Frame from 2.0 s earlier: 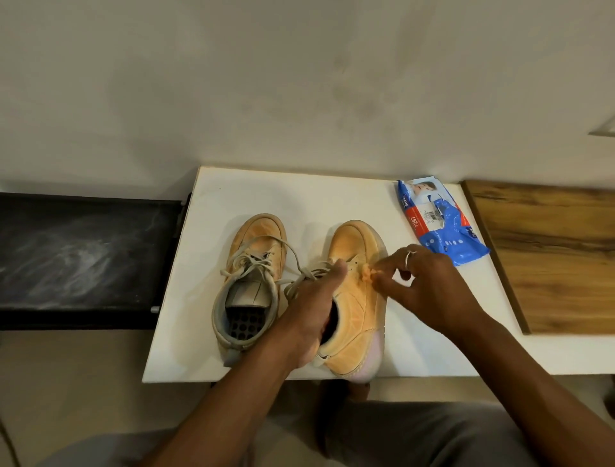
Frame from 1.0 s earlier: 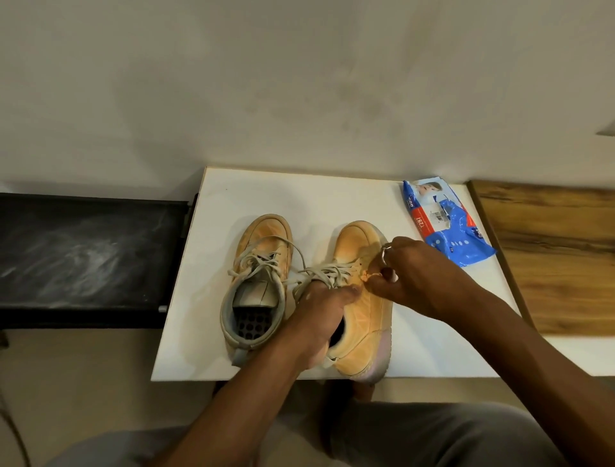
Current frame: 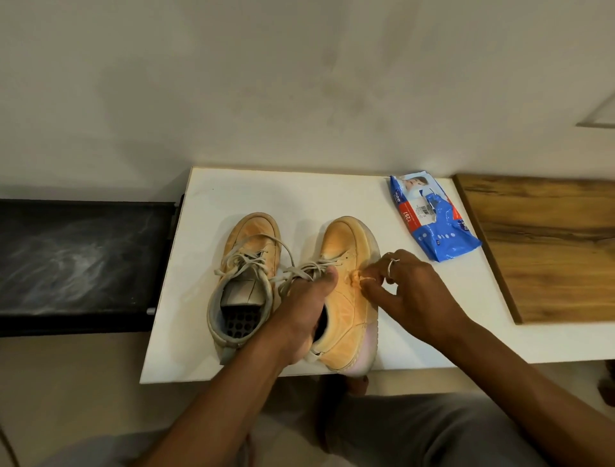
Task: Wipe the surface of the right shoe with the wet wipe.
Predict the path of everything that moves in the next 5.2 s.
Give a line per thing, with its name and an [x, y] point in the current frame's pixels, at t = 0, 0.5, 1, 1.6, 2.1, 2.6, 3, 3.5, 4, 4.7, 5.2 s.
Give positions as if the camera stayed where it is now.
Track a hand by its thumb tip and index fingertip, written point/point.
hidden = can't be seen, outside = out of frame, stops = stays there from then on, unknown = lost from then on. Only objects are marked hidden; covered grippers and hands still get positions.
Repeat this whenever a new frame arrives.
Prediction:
small orange wet wipe: [357, 278] [341, 307] [335, 324] [325, 295] [347, 287] [361, 287] [356, 297] [353, 253] [349, 273] [336, 264] [350, 265]
left hand: [336, 264]/[342, 273] [322, 259]/[346, 273] [316, 258]/[345, 273] [309, 254]/[349, 268] [312, 254]/[347, 267] [334, 261]/[351, 272] [346, 284]/[348, 281] [346, 284]/[346, 279] [339, 267]/[344, 277] stops
right hand: [360, 283]/[364, 279] [344, 311]/[350, 302] [340, 330]/[340, 318] [329, 294]/[333, 294] [347, 292]/[356, 287] [356, 294]/[370, 290] [355, 303]/[368, 301] [358, 251]/[364, 252] [353, 273]/[363, 273] [340, 264]/[355, 267] [352, 265]/[361, 263]

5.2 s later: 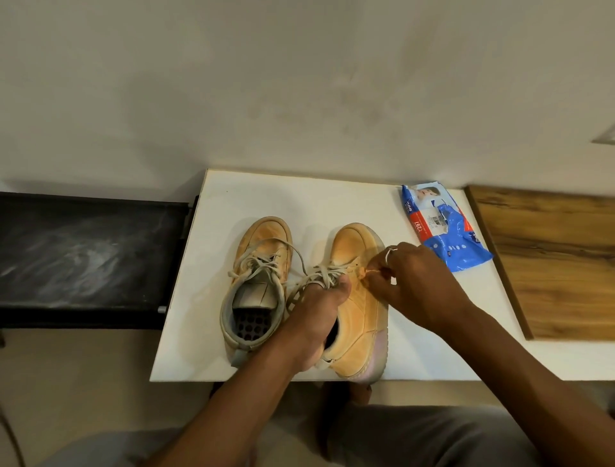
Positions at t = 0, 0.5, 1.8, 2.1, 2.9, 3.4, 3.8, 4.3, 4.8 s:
small orange wet wipe: [362, 272] [364, 231] [357, 274] [356, 278] [354, 280] [347, 286] [352, 287] [356, 294] [352, 277]
left hand: [352, 270]/[352, 282] [355, 288]/[356, 286] [332, 260]/[354, 276] [333, 261]/[354, 275] [334, 259]/[352, 276] [328, 263]/[355, 278] [331, 263]/[349, 275] [337, 269]/[355, 280] [343, 270]/[354, 281]
right hand: [365, 272]/[373, 271] [367, 224]/[367, 219] [359, 275]/[367, 277] [359, 279]/[366, 279] [362, 283]/[358, 276] [350, 286]/[349, 282] [356, 290]/[349, 283] [358, 293]/[356, 285] [355, 270]/[355, 266]

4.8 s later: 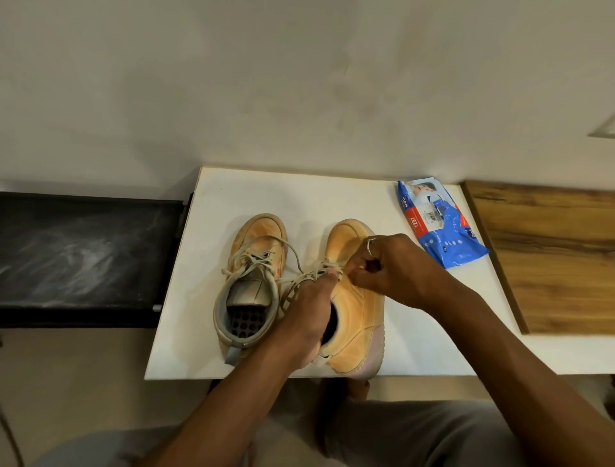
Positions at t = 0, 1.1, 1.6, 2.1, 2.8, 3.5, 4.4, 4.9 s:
small orange wet wipe: [346, 273] [350, 271] [341, 309] [346, 316] [347, 305] [343, 310] [338, 279] [339, 283]
left hand: [336, 266]/[348, 278] [332, 268]/[352, 279] [325, 263]/[350, 275] [326, 262]/[349, 274] [326, 262]/[351, 274] [323, 261]/[347, 274] [313, 248]/[355, 264] [312, 248]/[356, 263]
right hand: [349, 266]/[349, 263] [356, 275]/[353, 266] [345, 310]/[344, 301] [347, 314]/[354, 309] [347, 307]/[358, 306] [346, 318]/[348, 303] [342, 273]/[344, 275] [342, 279]/[345, 280]

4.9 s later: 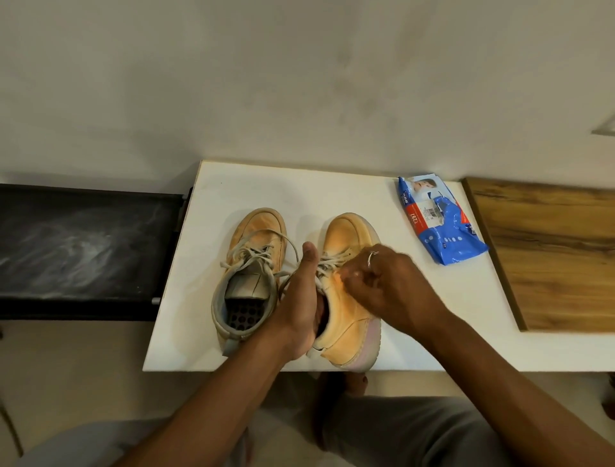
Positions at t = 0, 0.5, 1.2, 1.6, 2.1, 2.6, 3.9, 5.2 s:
small orange wet wipe: [338, 277] [336, 288] [349, 270] [345, 282] [359, 246] [359, 260] [361, 269] [365, 265]
left hand: [311, 242]/[356, 258] [313, 244]/[357, 258] [316, 243]/[356, 258] [339, 255]/[357, 268] [354, 280]/[349, 270] [350, 280]/[349, 272] stops
right hand: [341, 274]/[344, 274] [340, 288]/[337, 286] [352, 270]/[354, 270] [348, 280]/[352, 283] [363, 245]/[368, 242] [362, 253]/[371, 255] [365, 268]/[371, 270] [366, 268]/[370, 266]

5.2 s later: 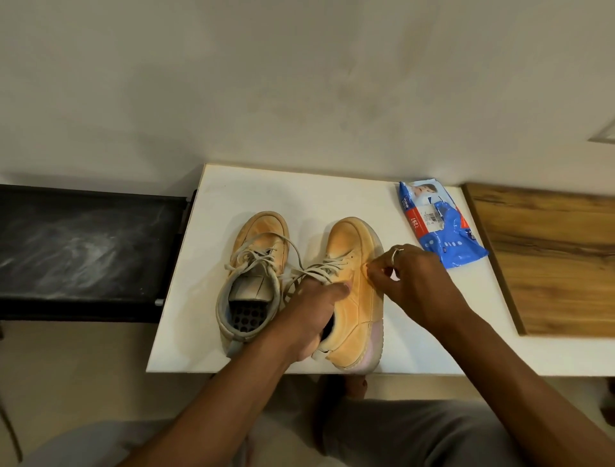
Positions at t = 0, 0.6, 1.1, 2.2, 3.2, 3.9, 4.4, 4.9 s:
small orange wet wipe: [366, 269] [364, 283] [366, 273] [368, 311] [377, 306] [361, 314] [350, 312] [333, 311]
left hand: [350, 283]/[352, 278] [349, 282]/[348, 275] [348, 283]/[345, 276] [342, 284]/[341, 273] [343, 284]/[340, 274] [345, 284]/[343, 276] [327, 254]/[350, 267] [312, 246]/[357, 265]
right hand: [368, 272]/[371, 269] [368, 284]/[370, 283] [370, 275]/[372, 272] [371, 307]/[375, 310] [377, 296]/[381, 303] [365, 314]/[367, 313] [354, 312]/[361, 308] [337, 310]/[335, 306]

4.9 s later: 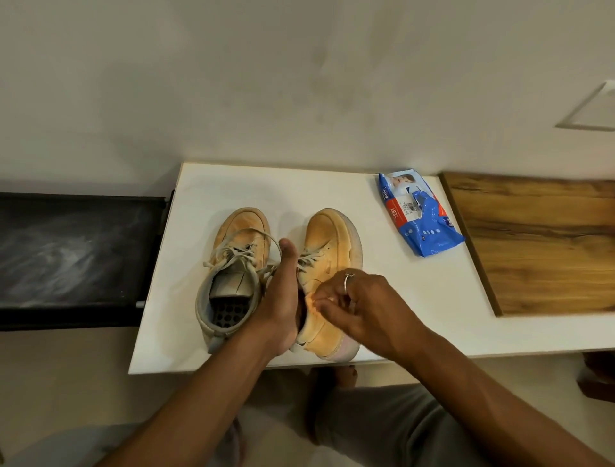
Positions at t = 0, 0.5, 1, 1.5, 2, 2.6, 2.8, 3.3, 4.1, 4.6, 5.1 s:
tan lace-up sneaker: [326, 283] [332, 283] [331, 283] [333, 284] [335, 275] [330, 265] [331, 266] [333, 267] [332, 266] [335, 255] [331, 248]
small orange wet wipe: [312, 302] [334, 285] [328, 284] [340, 304] [360, 297] [348, 290] [347, 294] [345, 307] [350, 292] [357, 292] [379, 255]
left hand: [289, 239]/[336, 256] [328, 277]/[328, 293] [327, 275]/[333, 286] [324, 275]/[332, 288] [342, 262]/[333, 277] [334, 266]/[345, 265] [334, 265]/[350, 266] [334, 265]/[347, 267] [336, 265]/[346, 265] [317, 246]/[339, 248] [363, 268]/[376, 254]
right hand: [316, 301]/[315, 298] [338, 284]/[338, 278] [333, 283]/[330, 278] [341, 305]/[344, 303] [366, 299]/[366, 288] [352, 294]/[354, 290] [350, 296]/[352, 291] [349, 311]/[348, 306] [355, 294]/[357, 291] [357, 307]/[362, 296] [382, 267]/[386, 256]

